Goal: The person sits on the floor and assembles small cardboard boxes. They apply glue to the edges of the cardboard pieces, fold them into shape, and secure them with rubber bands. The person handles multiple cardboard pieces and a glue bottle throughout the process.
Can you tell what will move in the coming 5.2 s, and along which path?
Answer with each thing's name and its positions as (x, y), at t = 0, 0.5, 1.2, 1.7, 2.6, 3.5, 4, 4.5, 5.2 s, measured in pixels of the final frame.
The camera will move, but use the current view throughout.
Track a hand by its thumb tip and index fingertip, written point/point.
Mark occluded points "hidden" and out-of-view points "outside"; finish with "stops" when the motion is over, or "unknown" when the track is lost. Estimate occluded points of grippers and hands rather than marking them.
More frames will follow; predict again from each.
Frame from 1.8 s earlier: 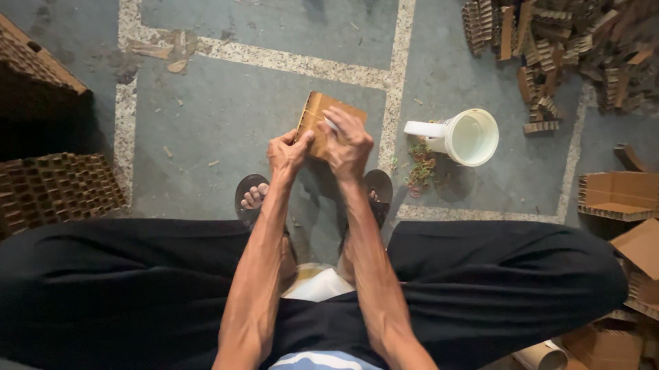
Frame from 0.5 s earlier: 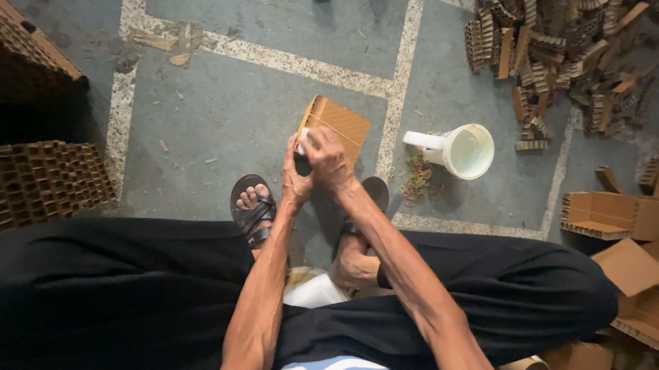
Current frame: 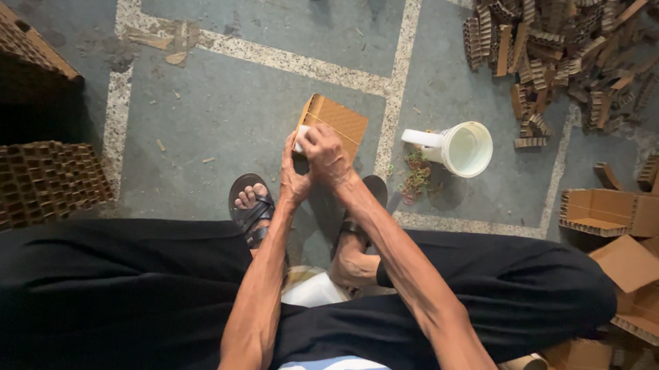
small folded cardboard box with rubber band: (333, 128) (333, 133) (326, 132) (329, 132) (335, 135) (323, 149) (436, 90) hidden hidden
small white foam piece: (302, 137) (304, 138) (323, 104) (320, 97) (356, 186) (337, 198) (450, 182) (512, 164) (198, 117)
left hand: (321, 165)/(294, 132) (315, 162)/(296, 132) (325, 163)/(297, 131) (326, 165)/(298, 135) (328, 164)/(299, 135) (417, 294)/(385, 200) (259, 322)/(209, 251) outside outside
right hand: (304, 151)/(299, 137) (306, 151)/(301, 140) (328, 120)/(322, 110) (324, 114)/(319, 105) (353, 163)/(359, 147) (337, 163)/(333, 162) (431, 140)/(424, 135) (508, 94)/(508, 73) (138, 78)/(130, 54)

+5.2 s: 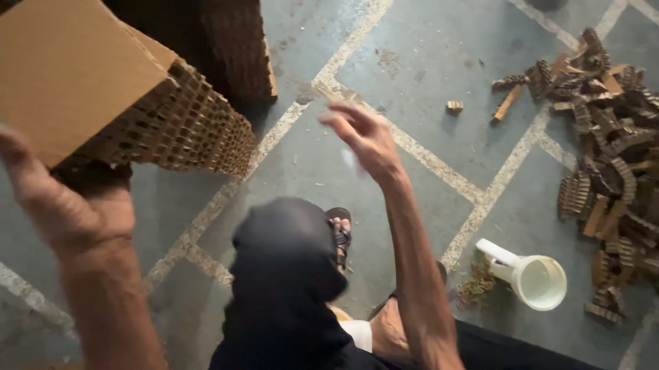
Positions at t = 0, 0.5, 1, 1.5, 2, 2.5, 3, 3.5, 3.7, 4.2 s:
small white foam piece: (352, 161) (222, 126) (241, 170) (308, 152) (377, 132) (454, 111) (334, 121) (437, 288) (436, 306) (461, 320)
long white foam glue applicator: (498, 253) (498, 253) (498, 253) (498, 253) (498, 253) (498, 253) (498, 253) (498, 253) (498, 253) (536, 256)
stack of honeycomb cardboard blanks: (93, 87) (87, 107) (91, 165) (96, 182) (217, 195) (391, 80) (333, 94) stops
left hand: (15, 149)/(37, 94) (74, 149)/(108, 113) (98, 220)/(124, 187) (120, 209)/(142, 191) (195, 213)/(192, 193) (322, 90)/(348, 81) (283, 199)/(287, 196) unknown
right hand: (337, 125)/(333, 110) (186, 63)/(197, 98) (189, 146)/(198, 113) (79, 232)/(52, 135) (345, 188)/(330, 128) (444, 59)/(454, 39) (319, 100)/(335, 70) (436, 262)/(433, 273) (442, 287)/(442, 296) (477, 254)/(473, 261)

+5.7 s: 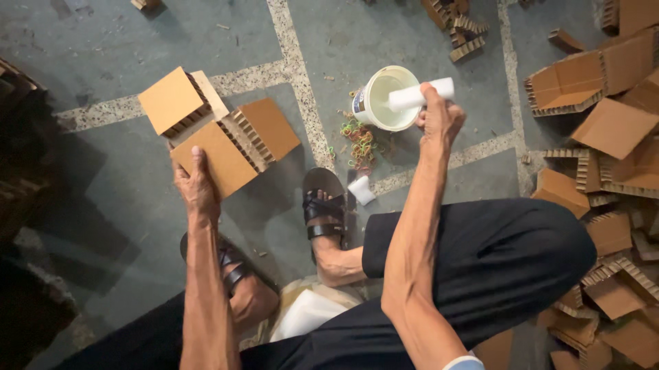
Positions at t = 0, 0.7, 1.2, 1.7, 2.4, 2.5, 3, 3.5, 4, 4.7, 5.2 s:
long white foam glue applicator: (421, 94) (167, 208) outside hidden hidden hidden hidden outside hidden (376, 151) (395, 99)
three-panel honeycomb cardboard blank: (214, 134) (209, 124) (190, 121) (183, 129) (179, 124) (168, 123) (178, 124) (179, 114) (171, 112) (189, 157) (220, 156)
left hand: (196, 149)/(175, 134) (196, 146)/(164, 124) (179, 147)/(168, 122) (159, 156)/(151, 125) (151, 159)/(146, 125) (146, 162)/(143, 128) (171, 156)/(137, 121) (181, 153)/(143, 118) (181, 154)/(129, 122) (143, 153)/(121, 130) (192, 148)/(170, 127)
right hand: (424, 85)/(422, 94) (274, 121)/(285, 107) (268, 126)/(292, 110) (286, 169)/(294, 155) (282, 169)/(289, 158) (286, 168)/(290, 154) (255, 112)/(258, 90) (268, 105)/(275, 93) (285, 113)/(291, 84) (385, 89)/(402, 84) (397, 96)/(411, 92)

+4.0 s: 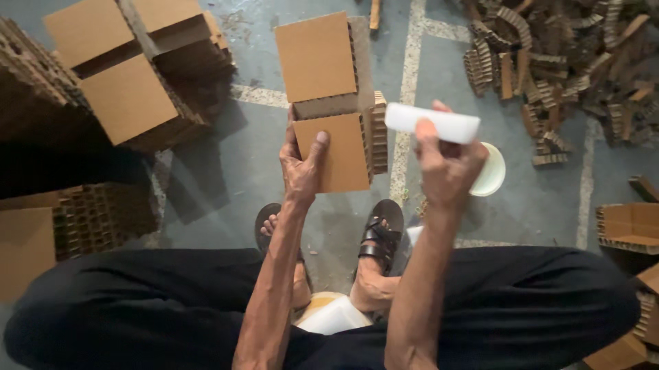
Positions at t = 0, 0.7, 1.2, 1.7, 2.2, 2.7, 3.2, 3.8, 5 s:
long white foam glue applicator: (432, 122) (487, 147) (475, 168) (470, 170) (389, 136) (379, 156) (382, 137) (385, 144) (381, 155)
three-panel honeycomb cardboard blank: (329, 106) (315, 143) (331, 154) (332, 156) (335, 160) (327, 160) (326, 166) (327, 168) (319, 156)
left hand: (324, 134)/(296, 103) (294, 126)/(282, 109) (318, 139)/(307, 121) (322, 142)/(312, 121) (331, 147)/(310, 117) (323, 148)/(305, 120) (321, 152)/(305, 123) (322, 154)/(309, 124) (307, 144)/(301, 124)
right hand: (420, 126)/(426, 111) (475, 148)/(488, 150) (468, 169)/(480, 171) (472, 166)/(465, 174) (382, 134)/(396, 132) (380, 157)/(383, 157) (378, 139)/(384, 140) (385, 147)/(388, 141) (378, 163)/(383, 158)

